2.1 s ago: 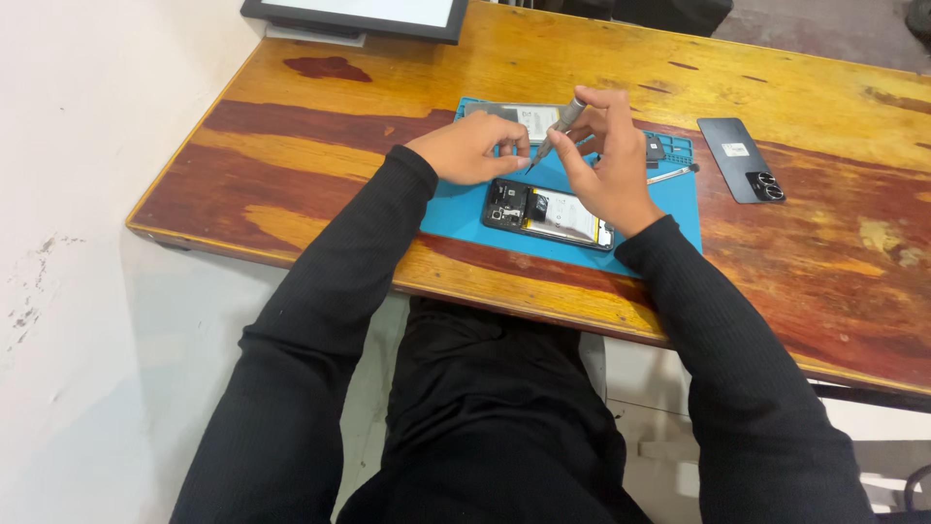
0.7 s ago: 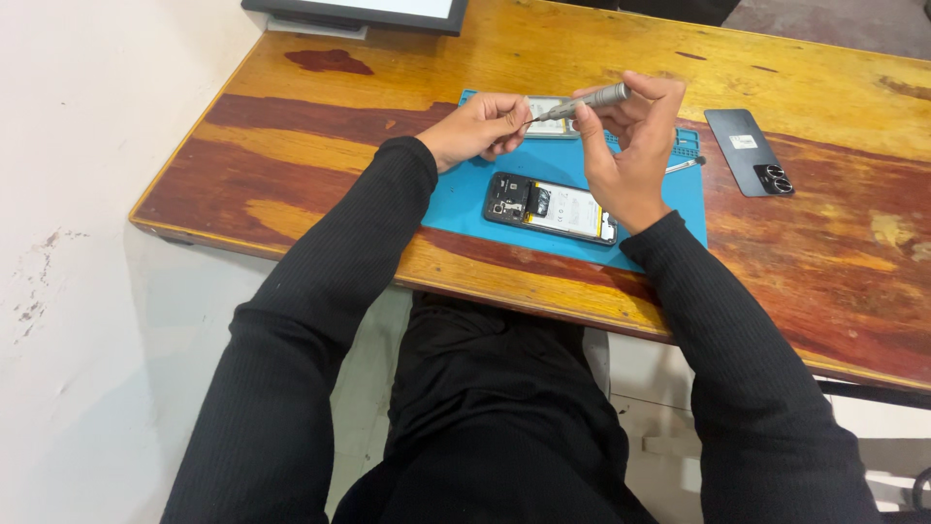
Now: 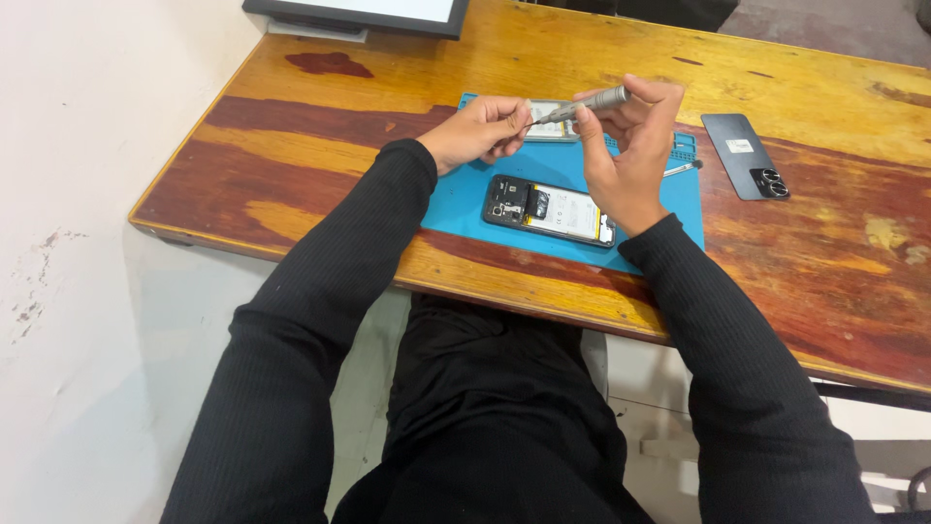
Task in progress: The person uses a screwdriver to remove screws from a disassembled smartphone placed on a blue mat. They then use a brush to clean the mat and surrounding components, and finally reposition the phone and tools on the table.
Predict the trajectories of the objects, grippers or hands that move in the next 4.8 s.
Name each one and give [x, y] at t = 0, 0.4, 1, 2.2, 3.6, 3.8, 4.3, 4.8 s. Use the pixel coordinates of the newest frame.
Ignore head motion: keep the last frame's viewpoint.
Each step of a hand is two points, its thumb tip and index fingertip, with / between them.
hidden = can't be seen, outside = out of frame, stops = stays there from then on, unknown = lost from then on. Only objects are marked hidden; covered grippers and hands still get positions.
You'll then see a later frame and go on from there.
silver precision screwdriver: [580, 108] [583, 106] [584, 109] [541, 162] [531, 173] stops
left hand: [529, 108]/[517, 139] [529, 108]/[519, 137] [535, 129]/[524, 148] [530, 175]/[520, 217] [505, 74]/[491, 137] [515, 90]/[489, 134] [513, 212]/[502, 200] [513, 211]/[500, 194]
right hand: [583, 112]/[623, 87] [585, 111]/[627, 88] [584, 112]/[626, 87] [538, 160]/[553, 115] [530, 169]/[537, 137] [532, 163]/[542, 134] [545, 157]/[559, 129] [540, 161]/[551, 132]

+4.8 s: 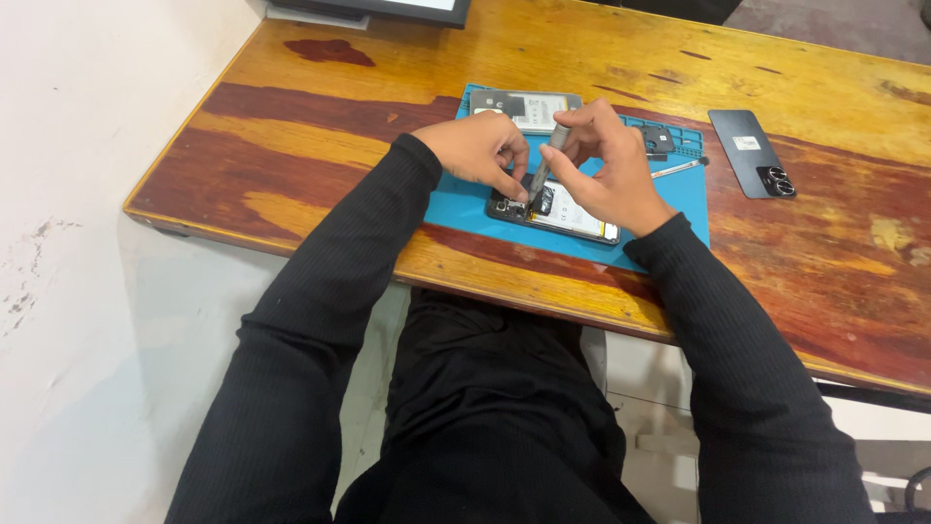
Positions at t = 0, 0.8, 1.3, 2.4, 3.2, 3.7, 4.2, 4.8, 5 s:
left hand: [519, 202]/[505, 184] [519, 202]/[504, 185] [521, 201]/[506, 182] [526, 193]/[508, 180] [525, 193]/[508, 179] [525, 191]/[506, 180] [524, 189]/[509, 177] [524, 180]/[503, 167] [495, 140]/[480, 129]
right hand: [549, 151]/[561, 122] [549, 151]/[562, 121] [547, 152]/[559, 122] [546, 152]/[560, 122] [548, 152]/[562, 121] [556, 138]/[554, 133] [554, 141]/[557, 140] [547, 162]/[555, 138] [544, 170]/[549, 137]

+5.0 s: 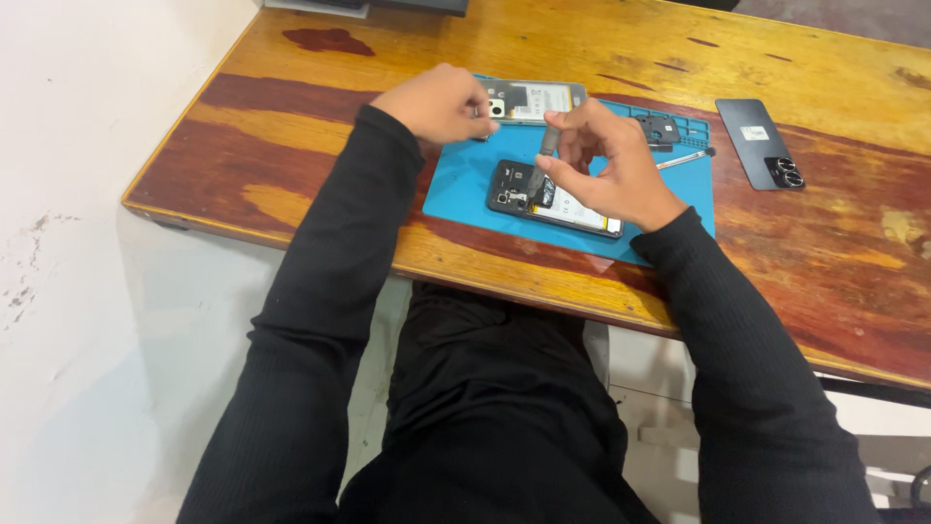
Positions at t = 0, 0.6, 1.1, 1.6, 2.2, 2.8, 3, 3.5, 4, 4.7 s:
silver precision screwdriver: [541, 162] [541, 157] [540, 156] [541, 155] [540, 157] [541, 156] [542, 157] [541, 156] [570, 120] [610, 91]
left hand: [495, 132]/[481, 121] [445, 184]/[447, 164] [453, 179]/[451, 170] [451, 176]/[453, 168] [475, 150]/[466, 151] [467, 169]/[462, 158] [478, 157]/[463, 152] [506, 133]/[484, 147] [530, 136]/[521, 143] [548, 116]/[542, 130]
right hand: [545, 162]/[550, 129] [539, 168]/[546, 121] [538, 170]/[543, 119] [540, 170]/[547, 121] [539, 169]/[545, 119] [540, 169]/[545, 121] [540, 169]/[546, 118] [541, 166]/[545, 117] [569, 125]/[591, 81] [608, 90]/[649, 61]

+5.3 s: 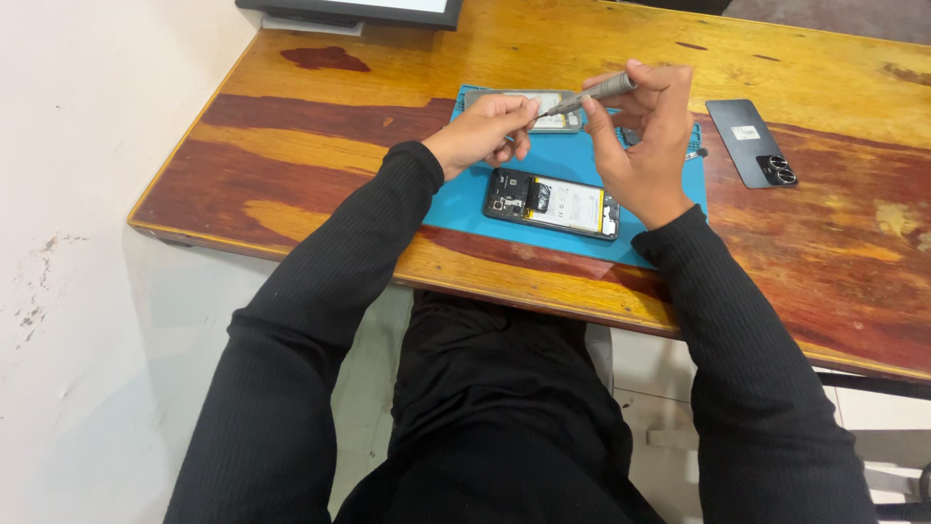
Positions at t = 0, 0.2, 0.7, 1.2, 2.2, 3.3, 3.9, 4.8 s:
silver precision screwdriver: [588, 96] [586, 97] [586, 96] [588, 96] [585, 102] [541, 144] [532, 154] [529, 157]
left hand: [537, 102]/[524, 132] [536, 104]/[525, 134] [536, 105]/[527, 135] [534, 103]/[526, 132] [528, 113]/[525, 154] [529, 135]/[521, 194] [526, 132]/[517, 194] [461, 168]/[456, 156]
right hand: [588, 101]/[630, 76] [586, 102]/[627, 77] [587, 101]/[628, 84] [589, 100]/[632, 81] [583, 103]/[620, 74] [538, 147]/[547, 99] [532, 155]/[532, 112] [531, 158]/[528, 116]

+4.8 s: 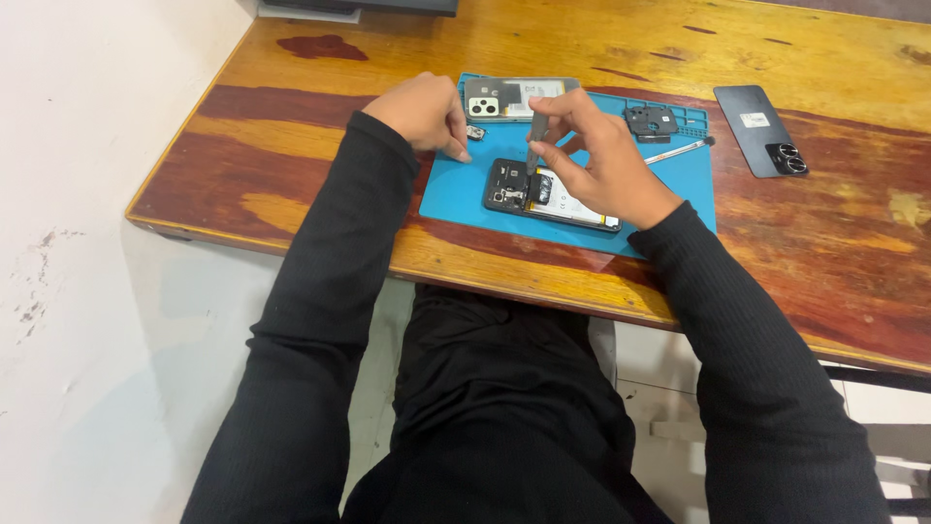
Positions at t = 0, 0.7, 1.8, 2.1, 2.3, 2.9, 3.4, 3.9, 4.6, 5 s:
left hand: [465, 159]/[460, 146] [460, 150]/[454, 140] [466, 146]/[445, 146] [468, 145]/[445, 146] [466, 146]/[447, 145] [455, 163]/[453, 148] [463, 162]/[454, 153] [481, 150]/[468, 149] [509, 137]/[488, 141] [504, 151]/[490, 145]

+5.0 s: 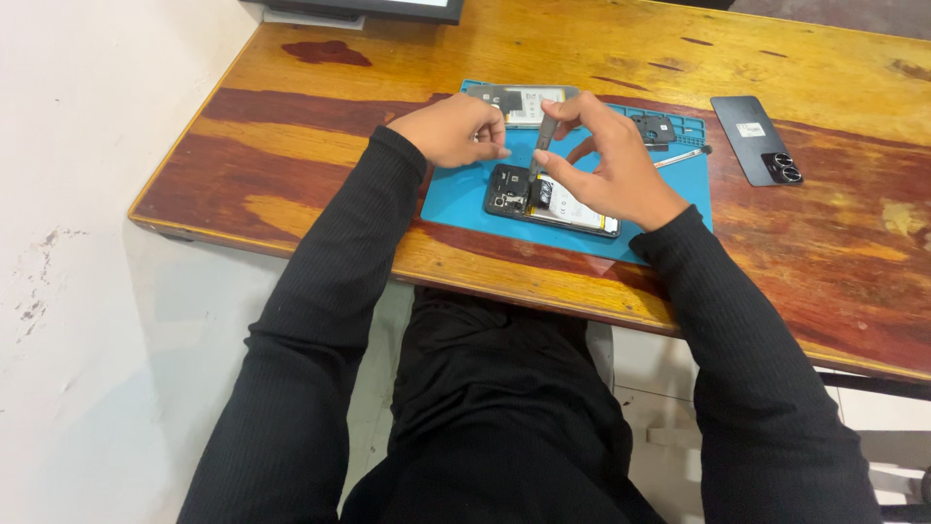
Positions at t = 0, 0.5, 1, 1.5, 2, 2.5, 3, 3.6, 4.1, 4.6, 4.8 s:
silver precision screwdriver: [543, 147] [543, 147] [588, 92] [585, 92] [586, 91] [592, 90] [594, 92] [655, 106] [649, 137] stops
left hand: [504, 156]/[490, 149] [518, 131]/[504, 138] [532, 106]/[531, 125] [534, 108]/[532, 126] [537, 107]/[532, 129] [538, 108]/[535, 128] [545, 117]/[539, 130] [627, 133]/[612, 163] [643, 160]/[621, 198] [639, 175]/[620, 199] [641, 174]/[622, 199]
right hand: [541, 158]/[549, 116] [541, 152]/[548, 111] [592, 95]/[630, 80] [589, 96]/[629, 81] [588, 95]/[627, 82] [595, 93]/[636, 77] [595, 94]/[635, 76] [659, 104]/[688, 59] [658, 134]/[675, 97] [659, 144]/[674, 105] [656, 145]/[671, 106]

